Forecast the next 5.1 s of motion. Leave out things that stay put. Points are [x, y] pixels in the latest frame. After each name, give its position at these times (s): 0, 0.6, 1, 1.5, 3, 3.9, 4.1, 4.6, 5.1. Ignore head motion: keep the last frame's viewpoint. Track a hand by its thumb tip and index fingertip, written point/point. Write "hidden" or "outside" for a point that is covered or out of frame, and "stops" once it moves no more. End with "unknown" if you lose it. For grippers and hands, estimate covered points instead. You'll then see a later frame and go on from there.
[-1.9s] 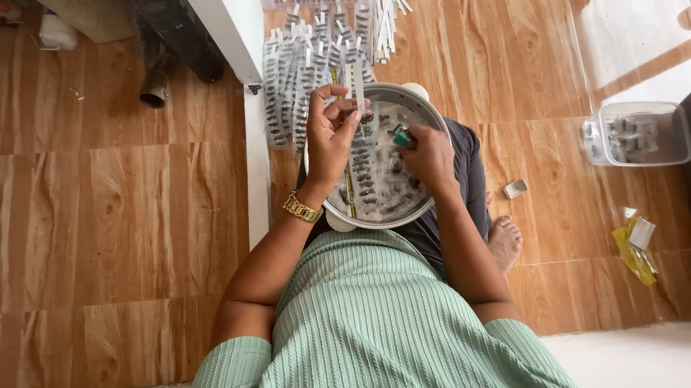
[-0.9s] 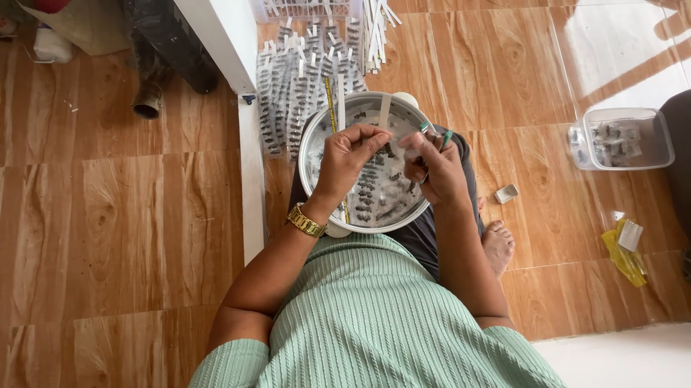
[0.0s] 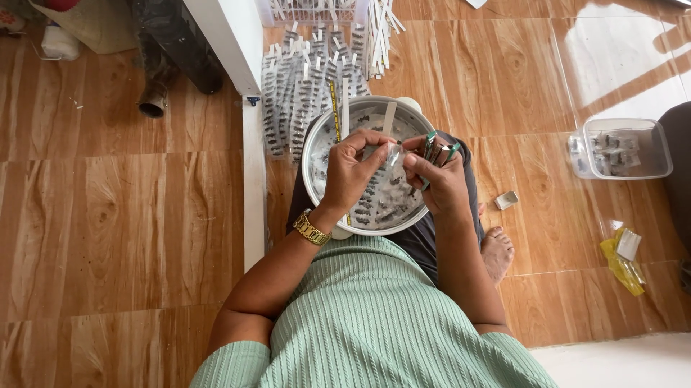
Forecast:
green and metal stapler: [439, 152] [441, 152] [435, 174] [442, 178] [449, 148] [448, 147] [454, 144] [437, 161] [425, 167]
strip of clear spice sachets with white tab: [373, 184] [374, 183] [381, 187] [380, 186] [399, 176] stops
left hand: [391, 146]/[393, 143] [394, 153]/[395, 149] [401, 164]/[406, 163] [399, 152]/[409, 156] [408, 172]/[403, 167] [410, 165]/[407, 166] [407, 164]/[405, 166] [403, 163]/[402, 165] [406, 172]/[402, 169]
right hand: [406, 158]/[407, 146] [403, 156]/[407, 155] [400, 175]/[405, 158] [409, 173]/[410, 167] [410, 150]/[420, 158] [412, 153]/[421, 158] [422, 152]/[425, 146] [434, 177]/[427, 151] [421, 180]/[421, 159]

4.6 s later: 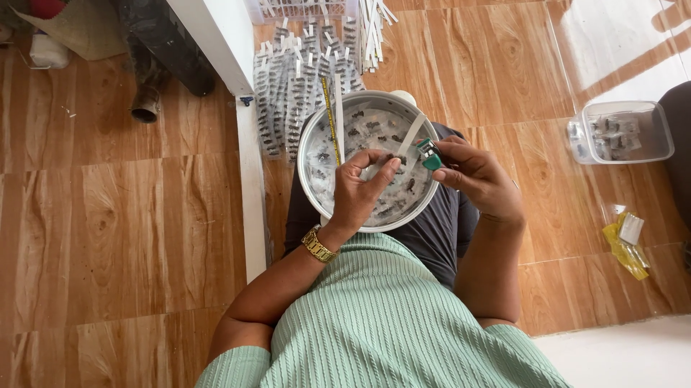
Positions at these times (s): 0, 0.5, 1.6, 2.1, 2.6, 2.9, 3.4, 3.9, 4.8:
green and metal stapler: [433, 156] [421, 163] [440, 158] [489, 176] [484, 180] [500, 150] [445, 144] [428, 144] [431, 154]
strip of clear spice sachets with white tab: [396, 171] [399, 176] [402, 172] [396, 164] [404, 159] [400, 160] [394, 162] [398, 162] [401, 163]
right hand: [430, 172]/[422, 146] [418, 176]/[417, 155] [432, 176]/[436, 147] [485, 179]/[505, 177] [493, 177]/[498, 177] [509, 155]/[508, 157] [455, 159]/[447, 141] [430, 158]/[425, 141] [425, 163]/[423, 148]

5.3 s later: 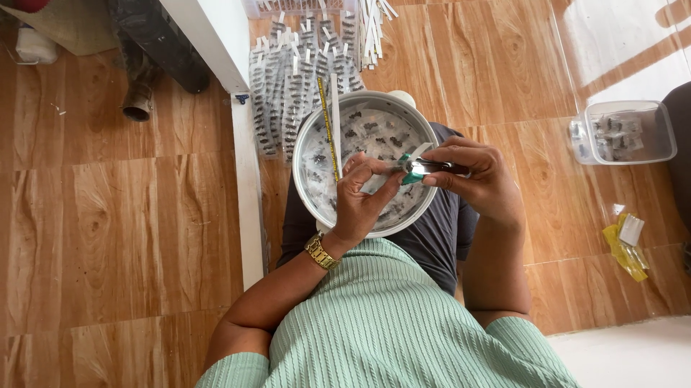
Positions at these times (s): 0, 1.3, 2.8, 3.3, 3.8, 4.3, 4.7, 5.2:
green and metal stapler: [425, 168] [401, 158] [356, 122] [437, 131] [445, 142] [463, 146] [457, 150] [457, 144]
strip of clear spice sachets with white tab: [395, 175] [381, 180] [345, 191] [351, 169] [377, 185] [392, 176] [398, 171] [403, 175]
left hand: [405, 175]/[398, 171] [393, 167]/[378, 133] [329, 167]/[316, 149] [344, 150]/[356, 147] [393, 145]/[393, 146] [405, 161]/[386, 129] [404, 159]/[393, 135] [412, 164]/[394, 132]
right hand: [420, 179]/[418, 160] [396, 167]/[401, 155] [349, 139]/[359, 133] [402, 144]/[410, 151] [405, 155]/[417, 160] [404, 154]/[414, 149] [404, 151]/[413, 152] [408, 147]/[417, 144]

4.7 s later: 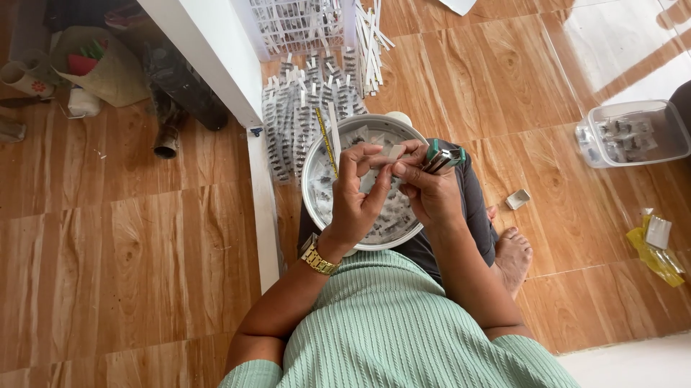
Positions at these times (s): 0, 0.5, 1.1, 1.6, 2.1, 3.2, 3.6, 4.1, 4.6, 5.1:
green and metal stapler: [442, 158] [443, 154] [443, 153] [442, 155] [438, 154] [426, 181] [423, 182] [418, 182] [416, 181] [490, 144]
left hand: [391, 169]/[378, 148] [399, 173]/[382, 146] [401, 172]/[402, 166] [395, 171]/[397, 168] [390, 171]/[391, 171] [401, 185]/[397, 183] [405, 189]/[398, 187] [403, 194]/[395, 187] [401, 190]/[395, 185] [393, 176]/[391, 175]
right hand: [394, 163]/[403, 163] [399, 160]/[406, 156] [402, 161]/[410, 160] [401, 161]/[409, 159] [448, 154]/[425, 149] [413, 202]/[414, 170] [409, 202]/[416, 177] [401, 198]/[411, 179] [401, 197]/[408, 180] [477, 156]/[491, 148]

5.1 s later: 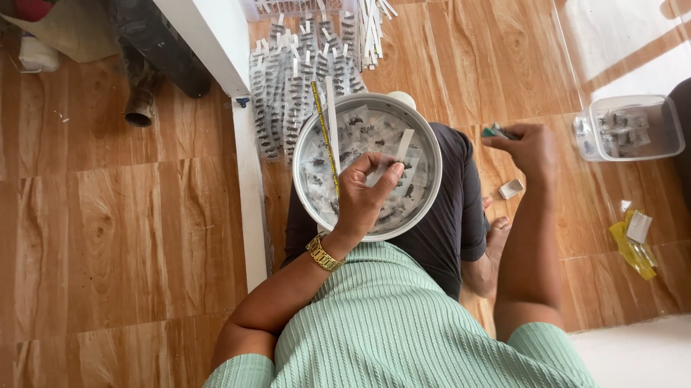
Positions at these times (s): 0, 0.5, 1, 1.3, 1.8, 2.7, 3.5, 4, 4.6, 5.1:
green and metal stapler: [498, 133] [484, 185] [494, 157] [484, 135] [443, 151] [432, 167] [434, 164] [430, 168] [419, 160] [437, 161]
strip of clear spice sachets with white tab: [401, 176] [408, 167] [408, 169] [413, 171] [411, 171] [404, 173] [403, 173] [402, 173] [390, 171] [383, 175]
left hand: [401, 166]/[398, 165] [412, 157]/[408, 156] [410, 159]/[405, 158] [414, 162]/[410, 162] [414, 168]/[408, 167] [416, 175]/[406, 171] [418, 176]/[411, 173] [419, 182]/[406, 146] [410, 175]/[385, 132] [387, 160]/[373, 130]
right hand: [483, 145]/[497, 137] [488, 185]/[499, 176] [488, 163]/[501, 159] [490, 150]/[490, 131] [442, 169]/[444, 147] [427, 180]/[428, 160] [430, 175]/[430, 160] [425, 181]/[427, 162] [419, 172]/[421, 156] [414, 185]/[412, 162]

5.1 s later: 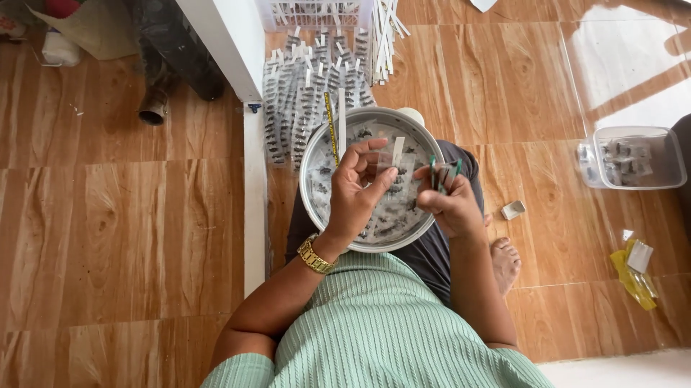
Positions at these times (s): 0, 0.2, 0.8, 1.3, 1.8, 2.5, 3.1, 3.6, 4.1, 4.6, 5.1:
green and metal stapler: [444, 176] [423, 186] [427, 172] [418, 167] [421, 163] [421, 169] [411, 178] [409, 183] [406, 187] [428, 163] [427, 176]
strip of clear spice sachets with white tab: [391, 185] [384, 182] [372, 135] [384, 155] [381, 158] [381, 159] [377, 160] [377, 158] [370, 161] [383, 164] [387, 159]
left hand: [395, 171]/[384, 140] [393, 143]/[381, 117] [363, 47]/[351, 31] [367, 173]/[355, 151] [368, 203]/[359, 165] [371, 201]/[362, 165] [371, 197]/[363, 167] [372, 179]/[371, 160] [365, 170]/[365, 153] [371, 188]/[374, 166] [376, 176]/[384, 150]
right hand: [419, 198]/[418, 175] [394, 215]/[411, 209] [395, 188]/[403, 187] [392, 170]/[398, 173] [391, 166]/[396, 170] [390, 173]/[394, 174] [385, 177]/[387, 177] [379, 187]/[389, 189] [374, 196]/[381, 184] [397, 167]/[397, 166] [393, 184]/[400, 187]

